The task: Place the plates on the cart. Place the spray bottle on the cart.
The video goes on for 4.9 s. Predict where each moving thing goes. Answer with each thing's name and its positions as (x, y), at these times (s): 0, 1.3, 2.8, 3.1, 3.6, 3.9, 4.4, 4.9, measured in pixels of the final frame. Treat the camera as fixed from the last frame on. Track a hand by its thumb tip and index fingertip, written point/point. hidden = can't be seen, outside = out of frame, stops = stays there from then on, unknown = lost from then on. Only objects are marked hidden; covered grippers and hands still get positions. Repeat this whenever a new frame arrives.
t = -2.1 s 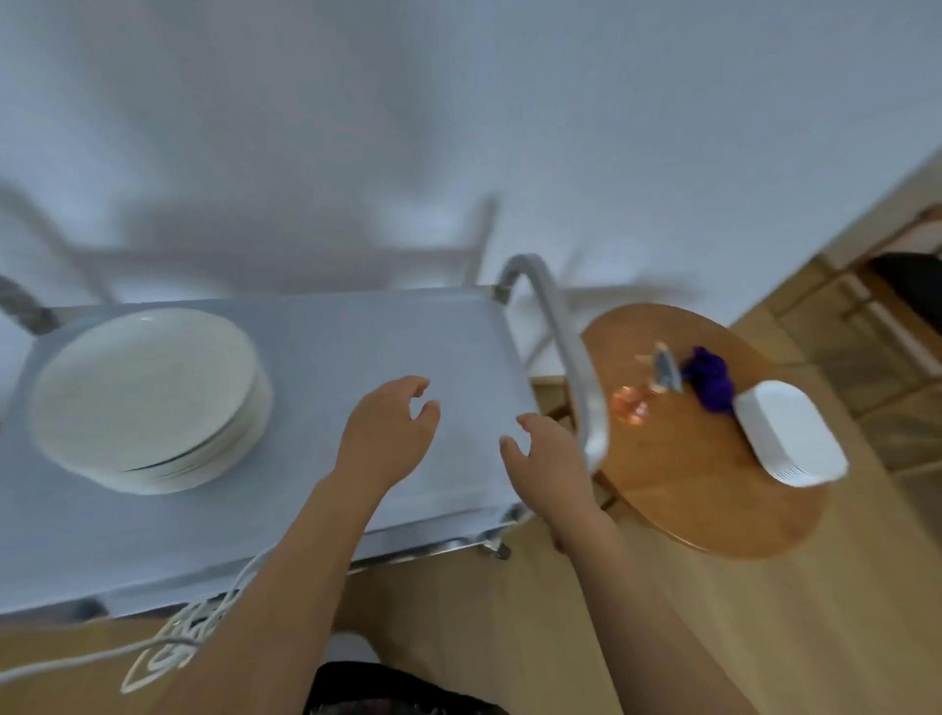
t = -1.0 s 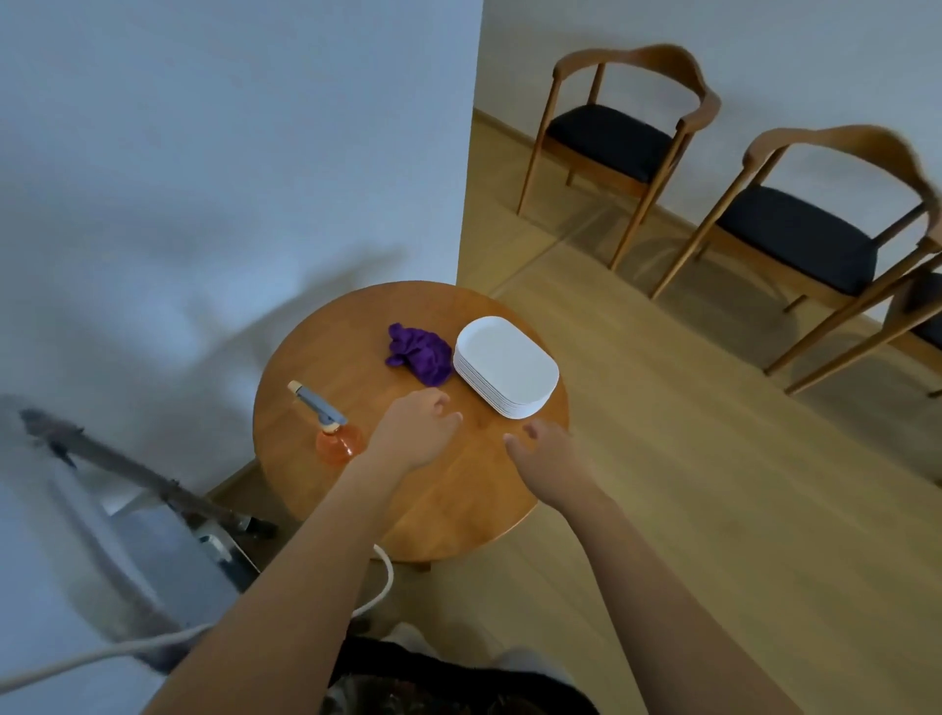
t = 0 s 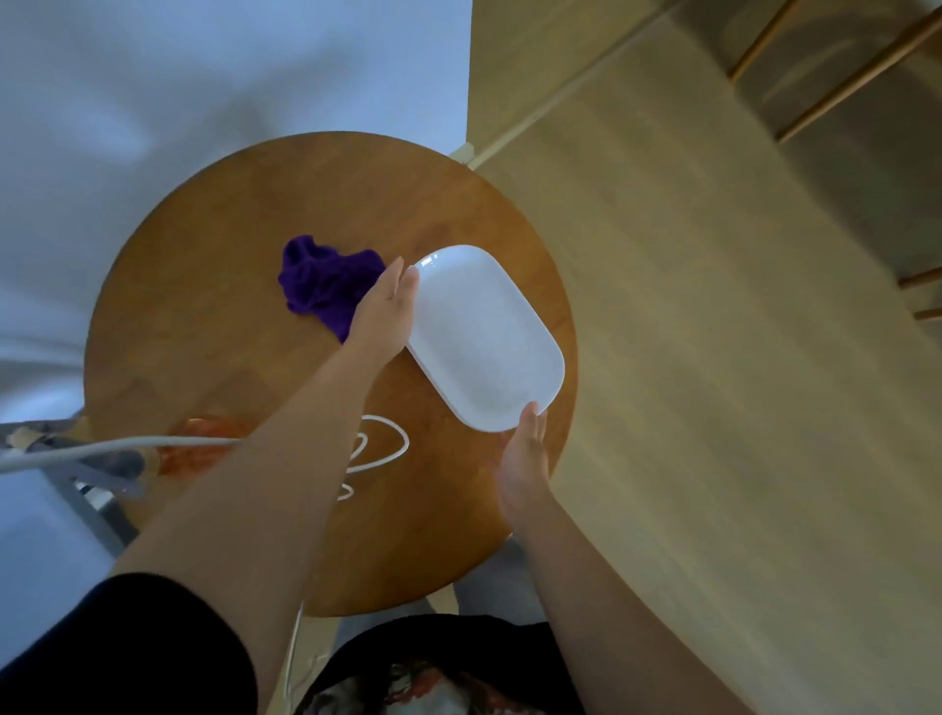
stack of white rectangular plates: (484, 338) (463, 329) outside outside outside outside outside outside
left hand: (412, 267)/(412, 268) (361, 329)/(382, 336) outside unknown
right hand: (534, 401)/(536, 394) (546, 263)/(527, 281) outside outside outside outside outside outside

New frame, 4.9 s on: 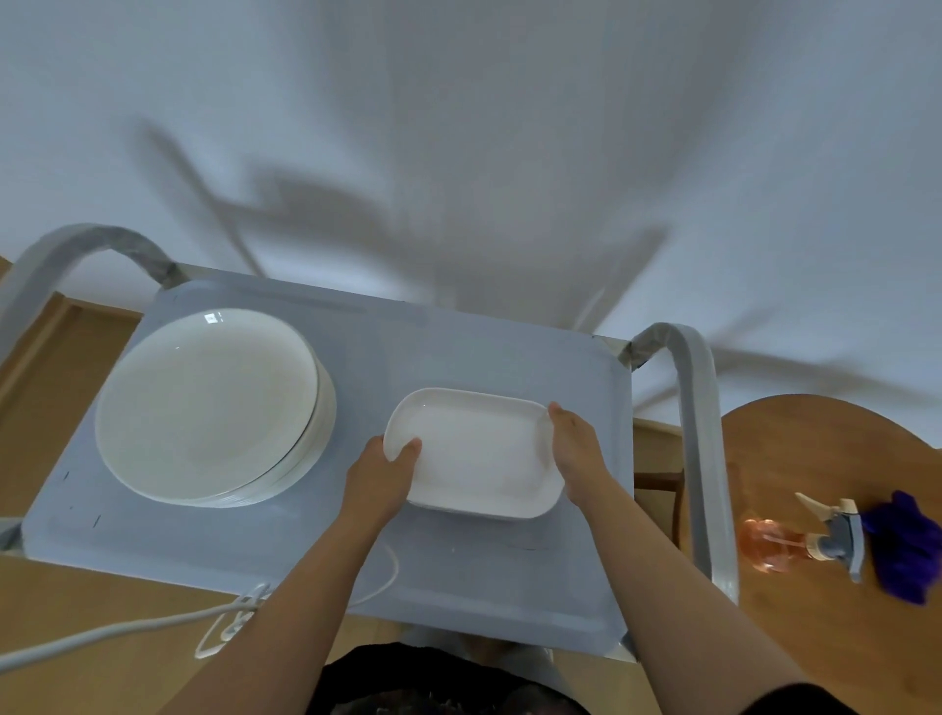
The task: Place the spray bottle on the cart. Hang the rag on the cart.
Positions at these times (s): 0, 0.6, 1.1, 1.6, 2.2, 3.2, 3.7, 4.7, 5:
orange spray bottle: (796, 544) (796, 544) (796, 544) (798, 537) (869, 520) (616, 355) (583, 361) stops
left hand: (413, 437)/(398, 442) (731, 474)/(707, 438) (871, 551)/(847, 543) (855, 546)/(820, 546) (908, 521)/(897, 535) (636, 331)/(608, 330) (593, 337)/(576, 337) outside outside/(933, 565)
right hand: (555, 403)/(537, 420) (814, 456)/(802, 450) (903, 575)/(896, 570) (821, 569)/(809, 539) (849, 531)/(859, 525) (610, 355)/(611, 369) (577, 356)/(582, 369) outside/(936, 567) outside

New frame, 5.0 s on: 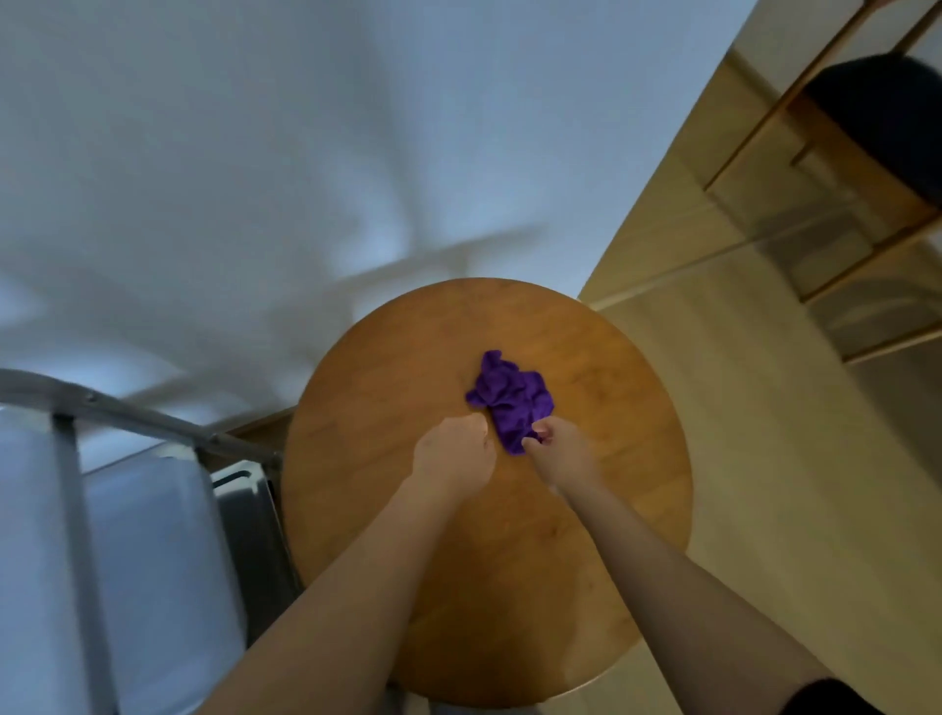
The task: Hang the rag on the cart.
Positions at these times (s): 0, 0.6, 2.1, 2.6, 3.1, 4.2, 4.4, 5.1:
purple rag: (511, 398) (502, 394) outside (73, 570) (189, 597) outside outside outside
left hand: (487, 431)/(480, 430) (476, 415)/(473, 410) outside outside outside unknown
right hand: (525, 437)/(529, 430) (521, 413)/(521, 412) (9, 640)/(43, 714) unknown

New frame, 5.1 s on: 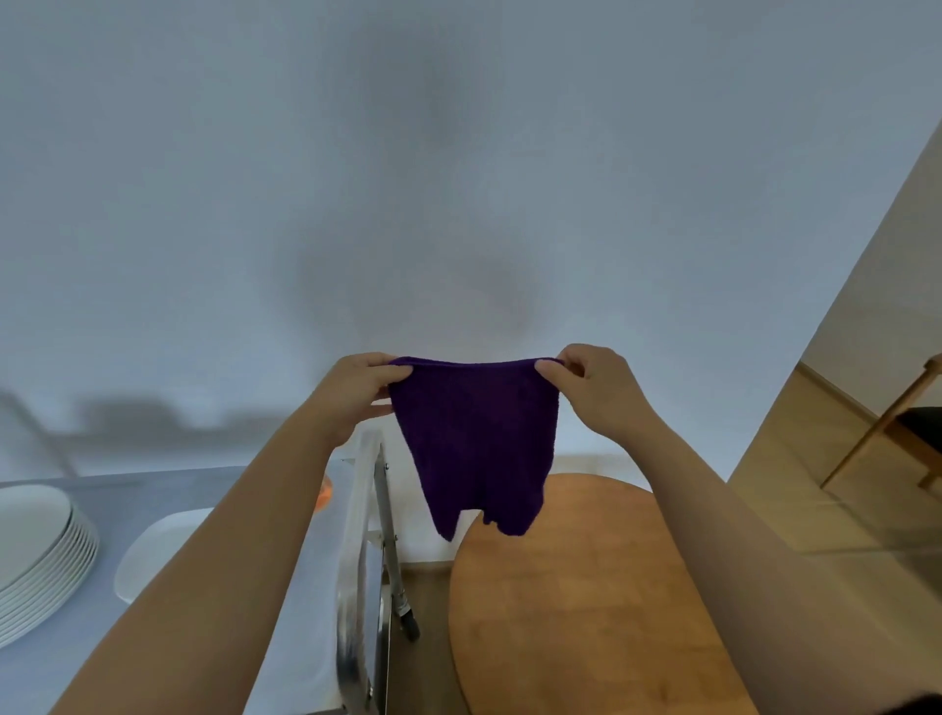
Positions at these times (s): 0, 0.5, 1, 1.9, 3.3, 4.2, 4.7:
purple rag: (478, 439) (489, 428) (498, 418) (496, 451) (466, 473) (335, 510) (339, 527)
left hand: (407, 370)/(418, 371) (423, 316)/(440, 331) (519, 351)/(505, 347) (429, 404)/(484, 429) (404, 474)/(404, 469) (331, 567)/(330, 575) (323, 584)/(319, 586)
right hand: (542, 356)/(562, 384) (575, 322)/(568, 341) (579, 323)/(546, 346) (523, 378)/(498, 378) (533, 407)/(526, 399) (338, 443)/(329, 443) (307, 466)/(302, 458)

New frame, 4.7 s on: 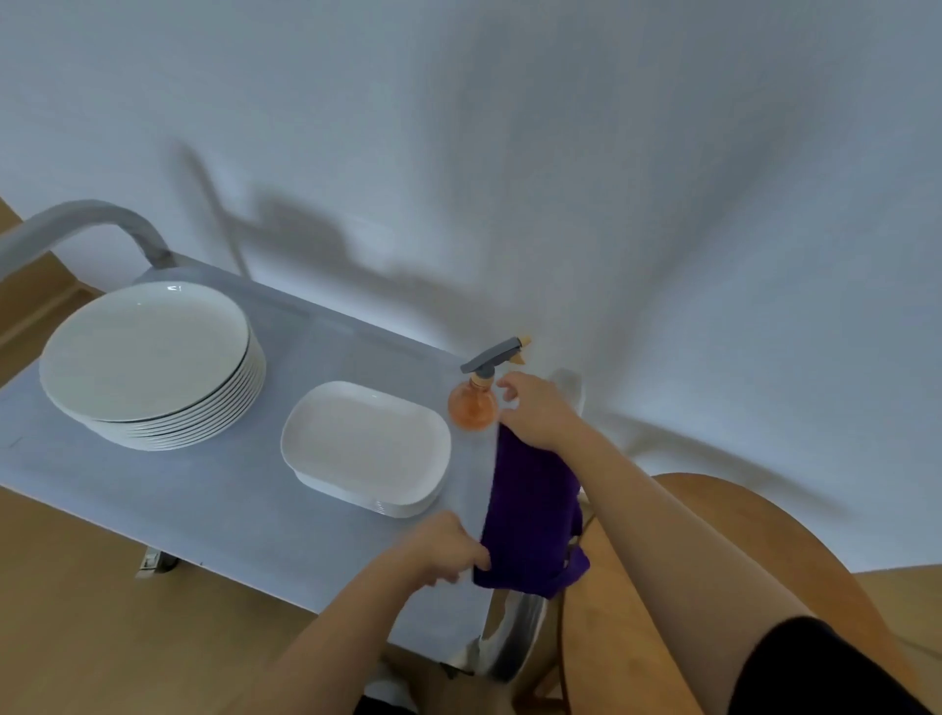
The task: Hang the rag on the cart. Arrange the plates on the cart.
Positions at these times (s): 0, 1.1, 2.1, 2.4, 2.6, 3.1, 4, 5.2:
orange spray bottle: (480, 388) (480, 388) (490, 390) (507, 399) stops
purple rag: (530, 512) (550, 487) (544, 512) stops
left hand: (489, 558)/(476, 544) (557, 554)/(512, 486) (479, 363)/(487, 354) (495, 374)/(506, 362) (491, 373)/(499, 355) (296, 418)/(290, 393) (312, 424)/(323, 424) (296, 424)/(274, 419)
right hand: (500, 405)/(493, 387) (536, 469)/(556, 426) (496, 358)/(513, 369) (516, 365)/(528, 376) (512, 364)/(522, 375) (449, 462)/(464, 451) (440, 466)/(447, 466) (418, 448)/(462, 441)

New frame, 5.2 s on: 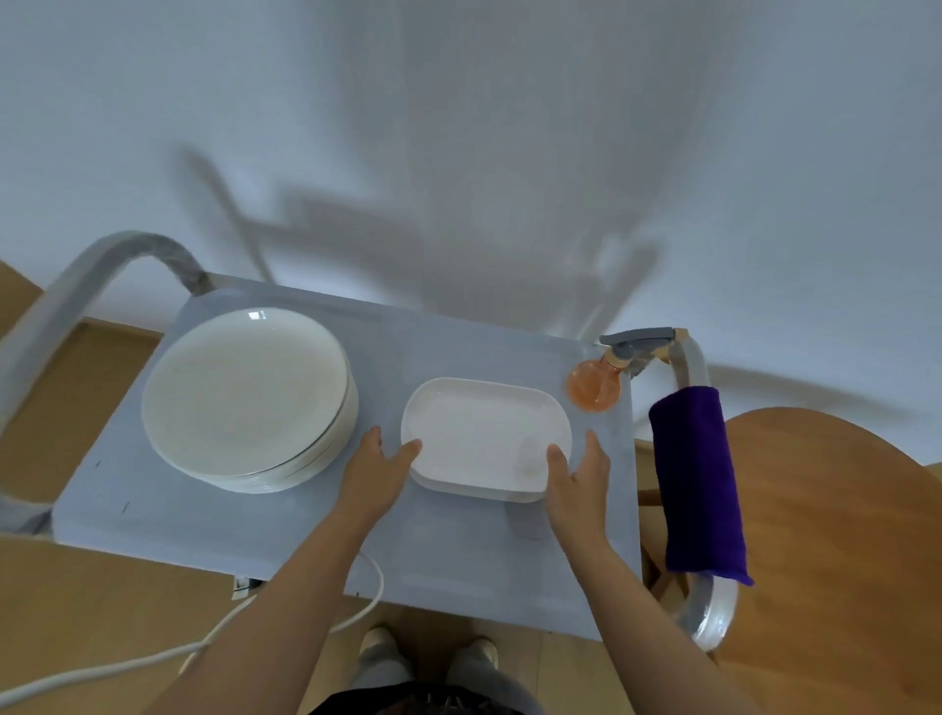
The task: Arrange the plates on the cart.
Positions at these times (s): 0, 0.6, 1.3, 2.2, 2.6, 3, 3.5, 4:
stack of white round plates: (249, 398) (249, 398) (261, 395) (262, 396) (265, 396) (269, 393) (245, 389) (245, 389)
left hand: (414, 438)/(380, 434) (156, 393)/(146, 391) (165, 394)/(159, 380) (170, 375)/(196, 373) (184, 386)/(211, 396) (188, 384)/(219, 395) (225, 352)/(224, 322) (425, 451)/(426, 431)
right hand: (551, 442)/(586, 425) (323, 407)/(365, 385) (319, 409)/(344, 385) (319, 411)/(356, 376) (307, 401)/(338, 414) (308, 418)/(330, 414) (439, 402)/(435, 414) (549, 456)/(564, 447)

